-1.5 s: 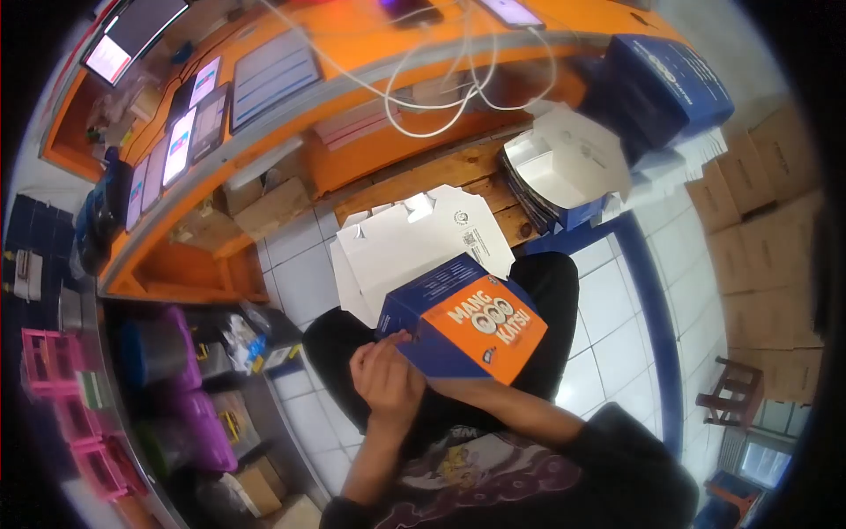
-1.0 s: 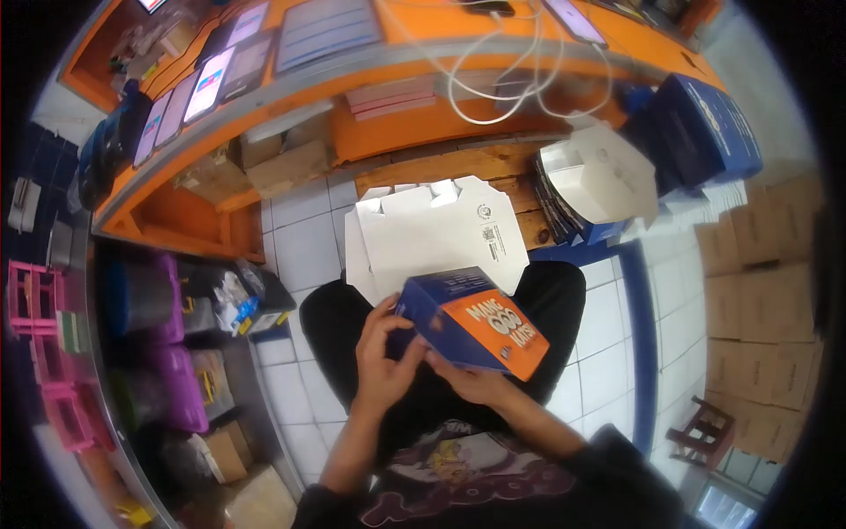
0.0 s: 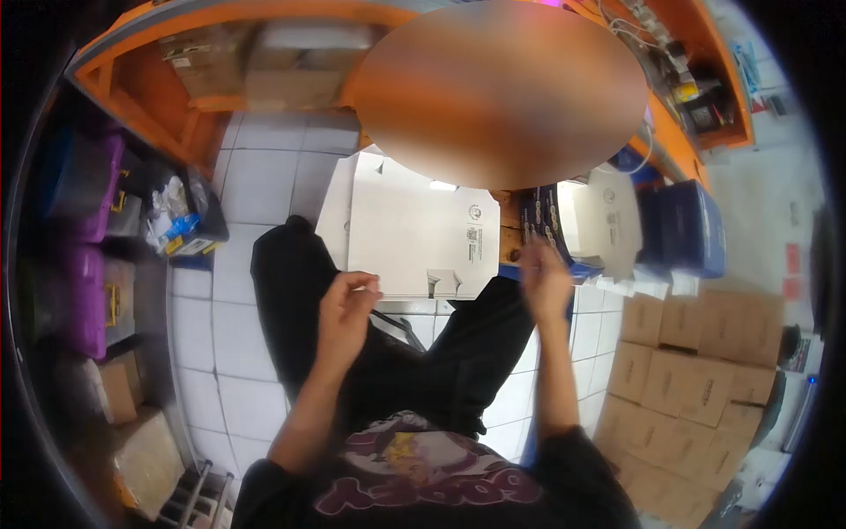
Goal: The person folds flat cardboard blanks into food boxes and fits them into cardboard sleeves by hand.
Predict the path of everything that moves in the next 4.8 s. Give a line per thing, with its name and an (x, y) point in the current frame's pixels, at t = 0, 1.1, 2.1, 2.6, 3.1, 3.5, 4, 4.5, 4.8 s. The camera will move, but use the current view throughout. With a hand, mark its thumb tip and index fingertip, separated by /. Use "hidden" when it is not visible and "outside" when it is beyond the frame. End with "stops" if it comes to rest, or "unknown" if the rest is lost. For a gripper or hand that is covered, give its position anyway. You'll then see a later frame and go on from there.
blue and orange cardboard food box: (423, 231) (423, 231) (437, 228) (441, 233) (472, 241) (458, 239) (460, 222) (442, 230) (470, 246)
left hand: (376, 286)/(374, 278) (375, 281)/(354, 263) (412, 240)/(412, 233) (394, 247)/(384, 238) (448, 272)/(445, 269) (411, 250)/(404, 248) (456, 266)/(449, 263) (433, 295)/(436, 292) (389, 257)/(385, 244)
right hand: (523, 257)/(534, 239) (420, 302)/(419, 281) (451, 256)/(452, 257) (470, 278)/(475, 264) (475, 272)/(484, 266) (502, 284)/(501, 270) (495, 268)/(500, 265) (482, 278)/(490, 257) (503, 292)/(493, 281)

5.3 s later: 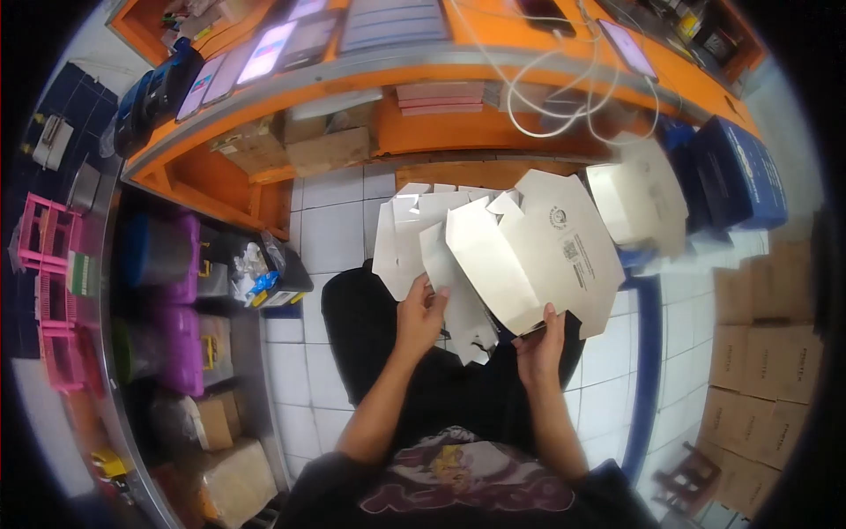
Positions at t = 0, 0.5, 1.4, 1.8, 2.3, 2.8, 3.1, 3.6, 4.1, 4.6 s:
blue and orange cardboard food box: (526, 258) (512, 329) (485, 339) (526, 351) (549, 324) (541, 328) (523, 312) (555, 345) (508, 335) (644, 226)
blue and orange cardboard food box: (452, 294) (465, 239) stops
left hand: (438, 289)/(428, 270) (428, 285)/(436, 271) (457, 349)/(461, 338) (472, 346)/(466, 320) (457, 350)/(462, 324) (472, 345)/(477, 323) (474, 336)/(477, 304) (472, 354)/(473, 339) (461, 329)/(454, 310) (457, 316)/(467, 307)
right hand: (556, 308)/(549, 294) (566, 329)/(554, 300) (524, 325)/(523, 305) (479, 345)/(474, 332) (529, 295)/(500, 292) (509, 307)/(485, 305) (491, 315)/(467, 311) (470, 368)/(473, 339) (453, 361)/(450, 330) (609, 281)/(604, 262)

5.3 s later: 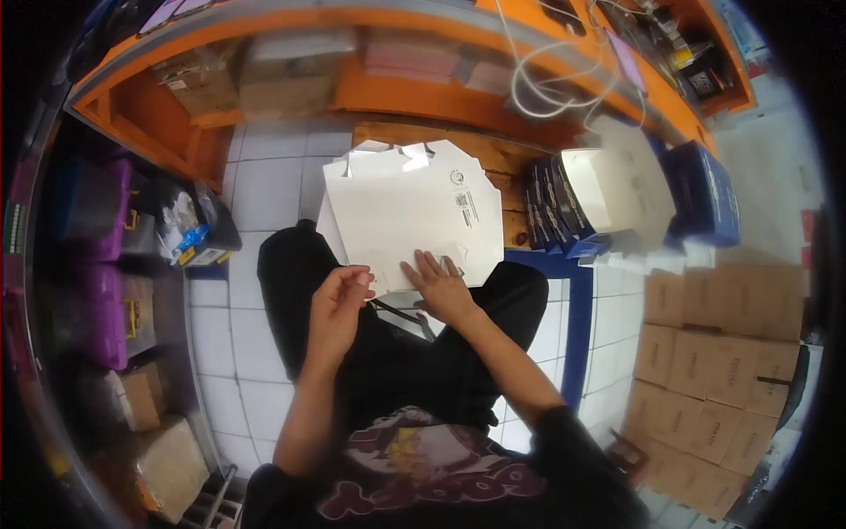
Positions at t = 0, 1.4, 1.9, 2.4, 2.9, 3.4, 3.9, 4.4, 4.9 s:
blue and orange cardboard food box: (415, 218) (420, 220) (446, 226) (442, 237) (459, 218) (427, 226) (414, 277) (416, 329) (409, 312)
left hand: (363, 276)/(369, 272) (344, 286)/(344, 264) (412, 261)/(408, 254) (399, 262)/(390, 250) (432, 279)/(427, 273) (422, 303)/(416, 299) (360, 271)/(342, 239) (358, 287)/(369, 265) (390, 308)/(392, 295)
right hand: (417, 304)/(407, 264) (432, 250)/(434, 247) (438, 263)/(439, 259) (462, 292)/(460, 272) (481, 278)/(485, 271) (457, 275)/(463, 252) (485, 286)/(485, 266) (482, 301)/(454, 287) (452, 306)/(465, 311)

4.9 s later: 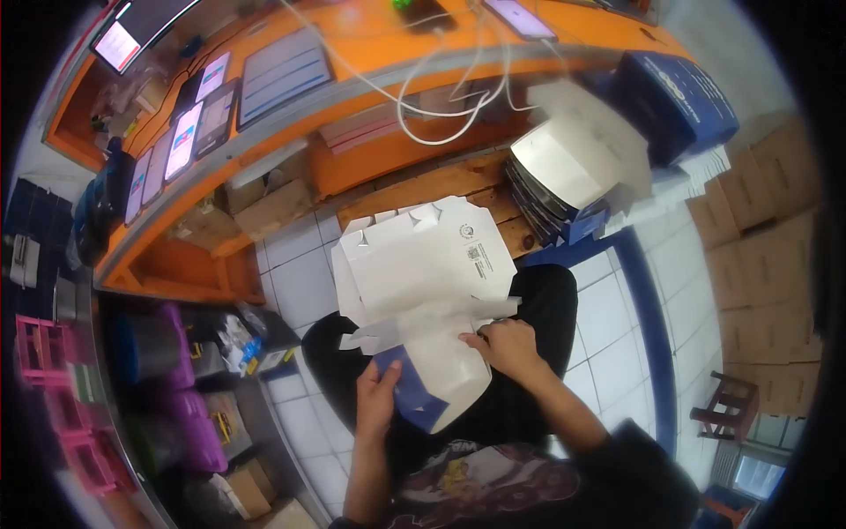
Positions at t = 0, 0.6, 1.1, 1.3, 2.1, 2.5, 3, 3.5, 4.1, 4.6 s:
blue and orange cardboard food box: (430, 360) (457, 343) (453, 322) (446, 327) (492, 350) (445, 342) (571, 194) (594, 143) stops
blue and orange cardboard food box: (423, 258) (423, 258) (423, 258) (423, 258) (423, 258) (423, 258) (423, 258) (423, 258) (423, 258) (409, 278)
left hand: (401, 365)/(403, 353) (434, 373)/(413, 342) (427, 382)/(417, 355) (424, 364)/(406, 332) (427, 376)/(416, 368) (383, 360)/(365, 347) (385, 352)/(384, 327) (384, 355)/(386, 346) (373, 350)/(373, 344) (369, 331)/(363, 325)
right hand: (458, 344)/(479, 341) (440, 342)/(432, 343) (447, 320)/(425, 327) (432, 338)/(414, 344) (411, 392)/(404, 374) (403, 406)/(393, 380) (555, 252)/(549, 224) (481, 308)/(476, 283) (437, 325)/(432, 310) (431, 316)/(433, 312)

